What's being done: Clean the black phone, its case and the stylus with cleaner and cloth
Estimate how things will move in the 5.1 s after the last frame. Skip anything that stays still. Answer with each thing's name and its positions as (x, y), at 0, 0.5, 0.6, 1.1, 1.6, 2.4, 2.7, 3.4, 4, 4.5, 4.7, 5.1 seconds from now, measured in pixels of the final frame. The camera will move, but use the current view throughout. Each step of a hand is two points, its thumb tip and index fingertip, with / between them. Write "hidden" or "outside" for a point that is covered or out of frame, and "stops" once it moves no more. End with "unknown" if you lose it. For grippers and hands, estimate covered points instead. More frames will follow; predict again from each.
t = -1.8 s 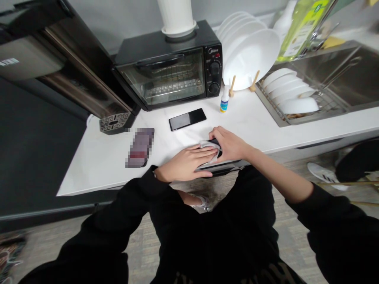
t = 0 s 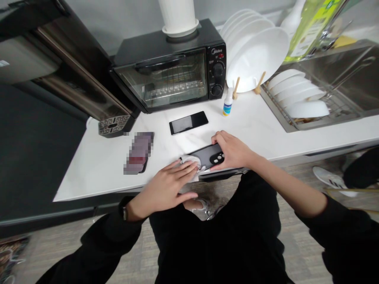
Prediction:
light gray cleaning cloth: (191, 167) (210, 151) (201, 153) (204, 161) (212, 154) (188, 162) (215, 152) (189, 160) (216, 153) (186, 159) (195, 157) (212, 153)
left hand: (197, 195)/(200, 169) (216, 172)/(218, 150) (207, 175)/(210, 151) (209, 191)/(216, 163) (217, 178)/(226, 157) (188, 188)/(199, 163) (220, 179)/(222, 153) (191, 193)/(199, 165) (221, 170)/(226, 154) (190, 186)/(196, 161) (197, 191)/(205, 164) (214, 170)/(223, 152)

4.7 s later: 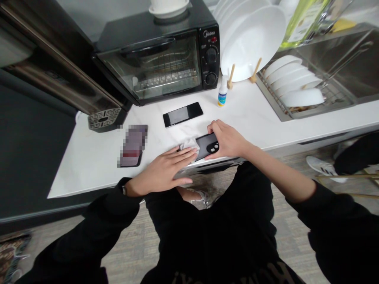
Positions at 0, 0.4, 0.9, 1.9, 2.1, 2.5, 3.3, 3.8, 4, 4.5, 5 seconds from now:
light gray cleaning cloth: (189, 149) (207, 144) (203, 142) (209, 138) (186, 145) (205, 145) (187, 154) (206, 150) (214, 142) (194, 149) (204, 150)
left hand: (193, 182)/(201, 156) (209, 161)/(218, 143) (207, 162)/(211, 137) (213, 158)/(215, 139) (190, 168)/(191, 147) (204, 175)/(211, 153) (188, 174)/(188, 152) (206, 177)/(211, 157) (220, 164)/(216, 153) (196, 172)/(195, 151) (210, 178)/(206, 157)
right hand: (204, 161)/(208, 136) (204, 156)/(209, 134) (204, 156)/(210, 134) (204, 153)/(210, 133) (204, 155)/(210, 133) (204, 158)/(209, 136) (204, 159)/(210, 134) (205, 160)/(208, 136) (205, 156)/(209, 135) (205, 162)/(207, 133) (204, 158)/(209, 135)

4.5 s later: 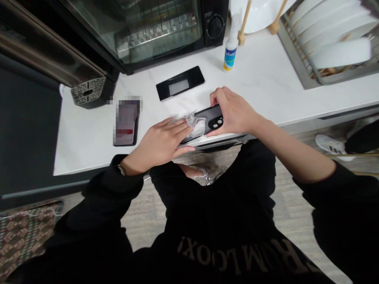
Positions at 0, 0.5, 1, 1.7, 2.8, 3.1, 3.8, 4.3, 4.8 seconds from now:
black phone case: (203, 124) (199, 123) (197, 119) (201, 123) (201, 127) (199, 122) (192, 116) (193, 113) (193, 116)
light gray cleaning cloth: (193, 126) (204, 127) (214, 121) (199, 123) (191, 132) (208, 121) (183, 134) (207, 109) (184, 131)
left hand: (195, 151)/(194, 129) (210, 158)/(207, 136) (217, 150)/(216, 132) (203, 146)/(200, 127) (195, 154)/(195, 134) (213, 149)/(211, 127) (194, 157)/(186, 138) (220, 135)/(213, 117) (195, 152)/(185, 135)
right hand: (206, 141)/(208, 107) (204, 137)/(210, 109) (205, 134)/(208, 108) (205, 138)/(210, 108) (207, 140)/(208, 109) (205, 138)/(202, 110) (206, 126)/(181, 95) (205, 128)/(179, 90) (205, 129)/(179, 89)

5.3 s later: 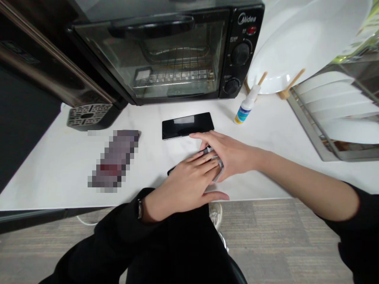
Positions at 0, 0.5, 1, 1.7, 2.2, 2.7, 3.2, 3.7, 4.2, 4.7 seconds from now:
black phone case: (198, 166) (200, 167) (198, 167) (196, 175) (198, 168) (196, 174) (197, 166) (194, 171) (196, 165) (200, 168)
light gray cleaning cloth: (216, 163) (186, 179) (211, 161) (179, 189) (213, 168) (179, 190) (213, 163) (178, 186) (213, 163) (217, 160)
left hand: (229, 199)/(219, 169) (191, 216)/(185, 181) (227, 206)/(218, 171) (189, 231)/(183, 190) (227, 194)/(218, 162) (188, 225)/(182, 190) (227, 201)/(219, 169) (189, 221)/(184, 178) (224, 198)/(222, 168) (188, 177)/(182, 162)
right hand: (210, 181)/(189, 137) (209, 184)/(190, 134) (209, 183)/(188, 138) (206, 190)/(185, 140) (208, 181)/(190, 138) (206, 189)/(189, 141) (207, 184)/(197, 150) (205, 187)/(196, 148) (206, 182)/(199, 149) (215, 170)/(208, 151)

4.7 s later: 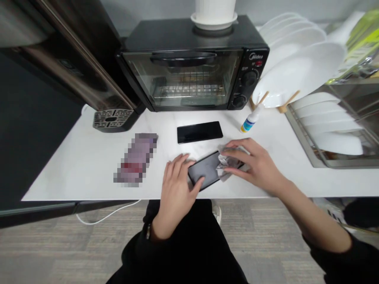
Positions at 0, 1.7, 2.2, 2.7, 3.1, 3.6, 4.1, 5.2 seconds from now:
black phone case: (211, 169) (218, 164) (224, 158) (224, 157) (220, 160) (220, 157) (223, 157) (220, 158)
light gray cleaning cloth: (228, 163) (228, 157) (215, 166) (201, 174) (227, 157) (227, 151) (200, 172) (236, 148)
left hand: (201, 176)/(196, 163) (204, 172)/(214, 163) (203, 173)/(210, 168) (200, 174)/(204, 176) (203, 171)/(211, 164) (205, 169)/(209, 166) (199, 173)/(203, 175) (205, 170)/(211, 164)
right hand: (225, 170)/(221, 154) (214, 174)/(232, 141) (204, 185)/(215, 151) (182, 209)/(193, 167) (202, 179)/(221, 147) (211, 172)/(222, 141) (185, 211)/(191, 168) (214, 171)/(229, 139)

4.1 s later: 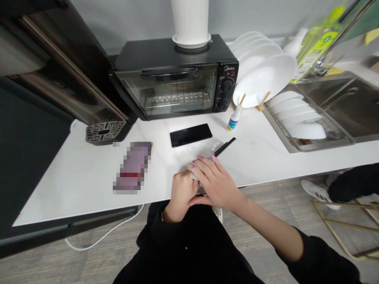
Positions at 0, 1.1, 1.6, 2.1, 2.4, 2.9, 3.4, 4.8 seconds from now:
light gray cleaning cloth: (195, 170) (223, 145) (217, 150) (198, 168) (222, 147) (223, 147) (193, 170) (224, 142)
left hand: (195, 172)/(199, 174) (200, 168)/(204, 163) (199, 169)/(204, 165) (197, 170)/(200, 171) (200, 168)/(204, 163) (200, 170)/(207, 161) (197, 169)/(199, 172) (199, 168)/(204, 163)
right hand: (185, 207)/(187, 167) (207, 167)/(217, 138) (206, 169)/(213, 142) (191, 195)/(194, 160) (204, 170)/(214, 140) (212, 163)/(220, 137) (187, 201)/(188, 163) (207, 166)/(217, 137)

